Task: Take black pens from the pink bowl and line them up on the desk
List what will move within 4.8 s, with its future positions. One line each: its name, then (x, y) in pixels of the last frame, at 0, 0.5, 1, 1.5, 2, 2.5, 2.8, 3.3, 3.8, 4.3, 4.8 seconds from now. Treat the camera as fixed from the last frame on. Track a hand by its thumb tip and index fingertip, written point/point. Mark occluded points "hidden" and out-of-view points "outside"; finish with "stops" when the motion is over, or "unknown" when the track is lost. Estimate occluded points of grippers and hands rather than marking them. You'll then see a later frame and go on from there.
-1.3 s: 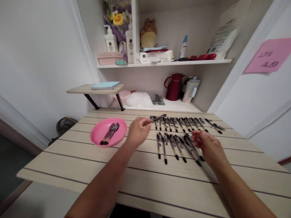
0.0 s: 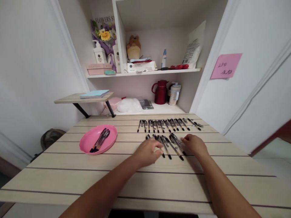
black pen: (179, 144) (179, 144) (179, 144) (176, 140) (176, 140) (167, 136) (161, 140) (171, 147) (170, 143) (169, 141) (169, 140)
left hand: (163, 152)/(164, 148) (179, 158)/(180, 157) (173, 157)/(175, 157) (171, 155)/(173, 156) (171, 154)/(173, 156) (168, 143)/(168, 141) (165, 139)/(166, 142) (174, 150)/(173, 155) (172, 148)/(171, 153) (169, 145)/(169, 151) (168, 145)/(170, 149)
right hand: (182, 139)/(183, 142) (183, 143)/(182, 144) (181, 144)/(179, 145) (181, 144)/(179, 145) (179, 146)/(179, 147) (170, 141)/(173, 145) (168, 139)/(168, 138) (180, 130)/(178, 131) (177, 132)/(176, 134) (176, 132)/(176, 135) (178, 132)/(173, 131)

